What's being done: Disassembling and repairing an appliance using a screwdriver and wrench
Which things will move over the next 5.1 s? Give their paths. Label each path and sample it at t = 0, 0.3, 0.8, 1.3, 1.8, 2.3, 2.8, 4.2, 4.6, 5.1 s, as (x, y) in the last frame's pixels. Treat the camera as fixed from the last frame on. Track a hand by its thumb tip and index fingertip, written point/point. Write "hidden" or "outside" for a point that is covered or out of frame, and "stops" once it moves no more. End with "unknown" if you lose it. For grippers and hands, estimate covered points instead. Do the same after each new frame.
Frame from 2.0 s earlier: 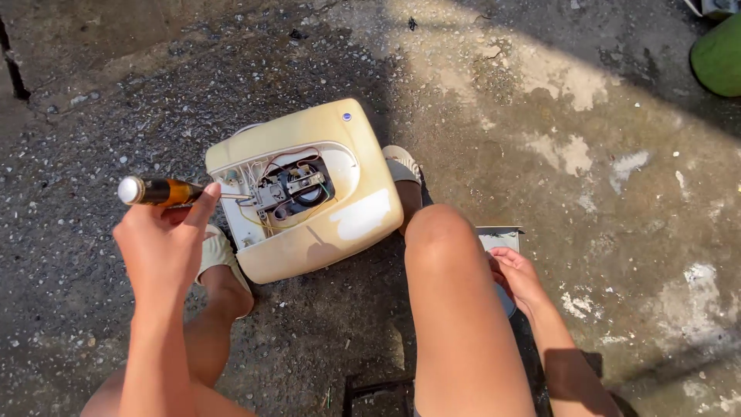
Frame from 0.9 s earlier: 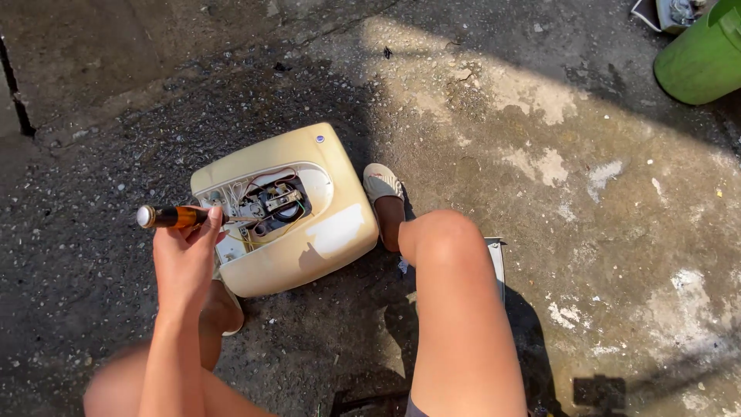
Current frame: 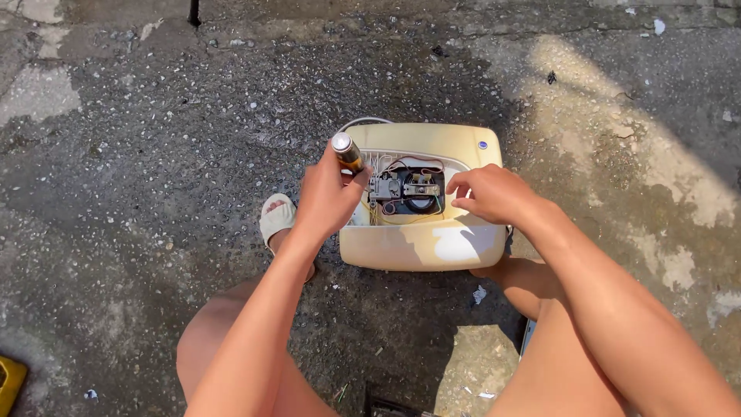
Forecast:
orange and black screwdriver: (351, 159) (357, 135) (353, 129) (352, 129) (340, 127) (324, 128) (305, 123) (391, 204) (400, 199) (409, 201)
grey thermostat with wires: (388, 188) (388, 188) (388, 188) (388, 188) (388, 188) (381, 186) (397, 177) (440, 188) (457, 180) (501, 186)
left hand: (366, 172)/(352, 160) (374, 146)/(361, 136) (372, 139)/(358, 132) (373, 139)/(358, 133) (358, 135)/(344, 131) (344, 134)/(329, 130) (327, 127)/(313, 123) (427, 192)/(410, 200) (447, 202)/(415, 195) (455, 206)/(429, 199)
right hand: (457, 202)/(452, 195) (426, 184)/(428, 179) (439, 183)/(441, 179) (416, 175)/(419, 176) (426, 159)/(426, 154) (389, 201)/(383, 176) (403, 186)/(400, 167) (478, 218)/(471, 187) (467, 207)/(474, 165) (496, 222)/(521, 181)

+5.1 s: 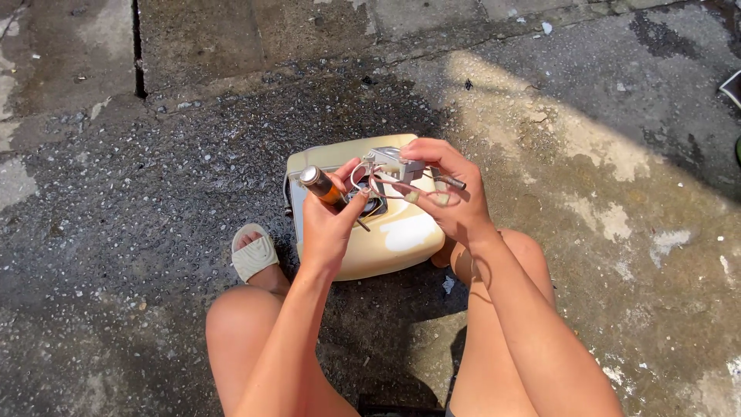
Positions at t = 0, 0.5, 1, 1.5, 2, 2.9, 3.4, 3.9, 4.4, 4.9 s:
orange and black screwdriver: (331, 196) (323, 193) (281, 191) (272, 222) (300, 195) (237, 199) (206, 199) (240, 217) (296, 195) (297, 192)
grey thermostat with wires: (396, 166) (444, 155) (552, 304) (521, 360) (546, 338) hidden hidden hidden hidden hidden
white power cable with yellow wire: hidden hidden hidden hidden hidden hidden hidden (311, 226) (322, 238) (318, 244)
left hand: (371, 192)/(347, 191) (351, 190)/(338, 189) (306, 188)/(294, 186) (277, 207)/(270, 206) (322, 196)/(309, 192) (254, 193)/(239, 189) (221, 190)/(208, 186) (256, 216)/(251, 214) (305, 199)/(296, 202) (307, 201)/(299, 201)
right hand: (396, 194)/(406, 157) (442, 172)/(458, 169) (551, 315)/(554, 315) (518, 367)/(512, 369) (527, 363)/(534, 363) (383, 231)/(375, 217) (376, 223)/(375, 213) (348, 265)/(353, 267) (340, 284)/(342, 288) (358, 254)/(355, 229)

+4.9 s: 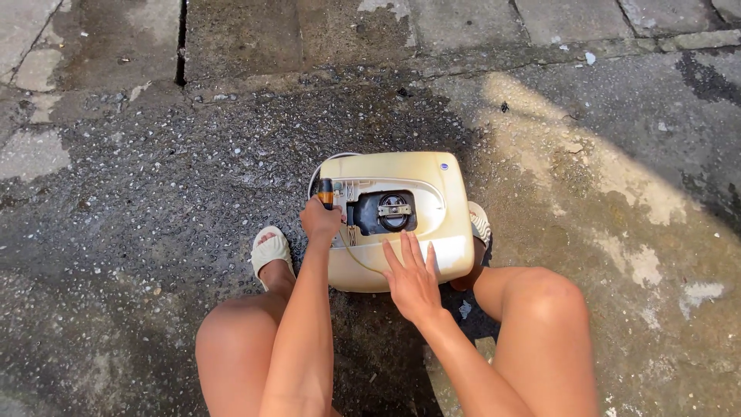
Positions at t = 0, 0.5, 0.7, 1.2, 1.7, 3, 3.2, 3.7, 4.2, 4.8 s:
orange and black screwdriver: (326, 197) (328, 205) (326, 211) (329, 213) (327, 212) (325, 278) (317, 347) outside outside outside
white power cable with yellow wire: (346, 246) (346, 246) (346, 246) (346, 246) (342, 258) (345, 274) (336, 306) (24, 365) outside outside
left hand: (335, 207)/(327, 206) (333, 214)/(327, 211) (332, 220)/(326, 214) (336, 220)/(332, 218) (335, 217)/(330, 214) (344, 280)/(340, 283) (342, 336)/(333, 351) outside outside outside
right hand: (387, 269)/(385, 243) (382, 266)/(384, 246) (382, 258)/(385, 245) (381, 275)/(386, 243) (382, 277)/(386, 240) (380, 276)/(383, 240) (374, 278)/(386, 240) stops

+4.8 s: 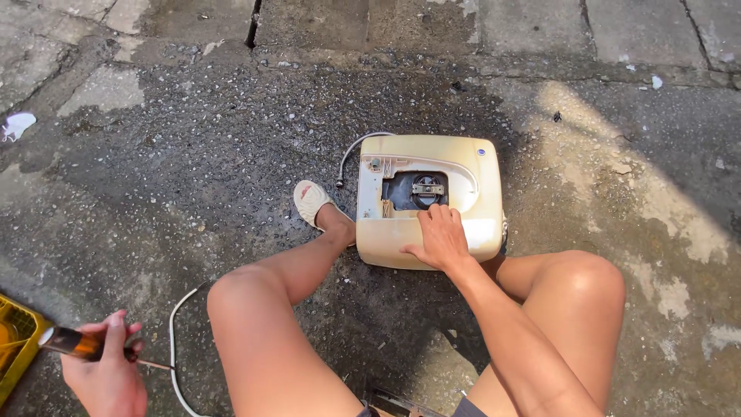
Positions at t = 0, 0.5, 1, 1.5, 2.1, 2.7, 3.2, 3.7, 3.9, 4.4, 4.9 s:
orange and black screwdriver: (90, 346) (309, 206) (409, 225) (488, 234) (697, 278) outside outside (513, 398) (516, 390) (512, 370) (579, 381)
left hand: (124, 319)/(107, 329) (293, 180)/(322, 188) (422, 220)/(425, 226) (484, 214)/(491, 223) (470, 224)/(453, 182) (441, 245)/(416, 211) stops
right hand: (403, 250)/(424, 217) (402, 237)/(422, 216) (443, 263)/(445, 278) (512, 275)/(488, 285) (696, 347)/(659, 337) outside (533, 405)/(521, 411) outside outside/(495, 416) (495, 402)/(510, 415) (559, 379)/(541, 387)

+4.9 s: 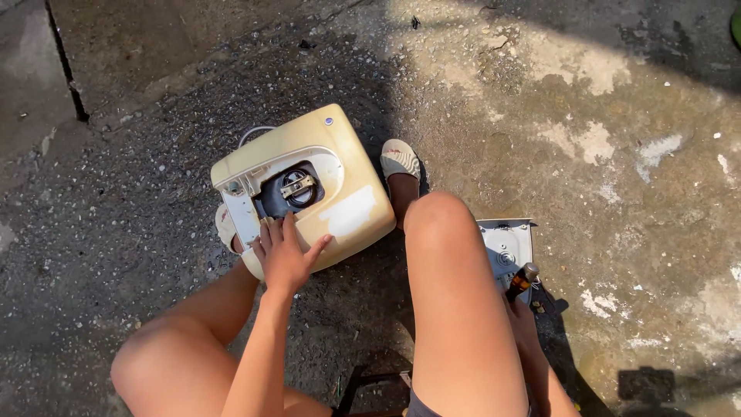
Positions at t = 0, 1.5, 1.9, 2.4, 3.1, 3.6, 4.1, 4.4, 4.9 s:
orange and black screwdriver: (520, 283) (504, 265) (498, 139) (294, 156) (352, 123) (341, 111) (340, 112) (338, 112) (341, 99)
blue and red screwdriver: hidden (510, 48) (510, 48) (510, 48) (510, 48) (510, 48) (508, 47) (504, 68) (496, 219)
cream water heater: (302, 191) (302, 191) (302, 191) (302, 191) (301, 195) (333, 165) (337, 155) (338, 159) (334, 165)
left hand: (328, 236)/(291, 215) (316, 253)/(290, 218) (407, 203)/(382, 160) (331, 135)/(345, 135) (343, 119)/(352, 108) (344, 114)/(347, 105) (349, 115)/(344, 107) (343, 113)/(343, 108) (335, 105)/(335, 98)
right hand: (501, 291)/(492, 305) (483, 276)/(478, 285) (488, 176)/(491, 157) (505, 207)/(509, 181) (514, 163)/(519, 149) (483, 59)/(496, 47) (485, 59)/(493, 50) (498, 64)/(513, 68) (507, 213)/(491, 217)

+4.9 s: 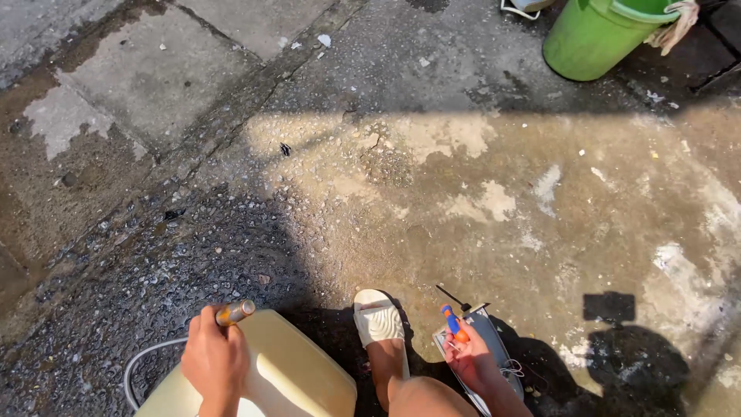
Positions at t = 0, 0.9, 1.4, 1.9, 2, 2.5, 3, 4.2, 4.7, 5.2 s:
orange and black screwdriver: (230, 314) (253, 389) outside outside outside outside outside outside outside (268, 416)
blue and red screwdriver: (453, 321) outside hidden hidden hidden hidden hidden hidden hidden hidden
small metal wrench: hidden hidden hidden hidden hidden (623, 342) (537, 363) outside outside outside
cream water heater: (255, 376) outside stops
left hand: (224, 329)/(222, 317) (264, 392)/(262, 374) outside outside outside outside outside outside outside outside
right hand: (462, 321)/(448, 329) (675, 171)/(661, 160) outside (531, 354)/(508, 343) (509, 359)/(481, 347) (651, 326)/(622, 306) (522, 357)/(525, 316) outside outside (259, 412)/(269, 387)

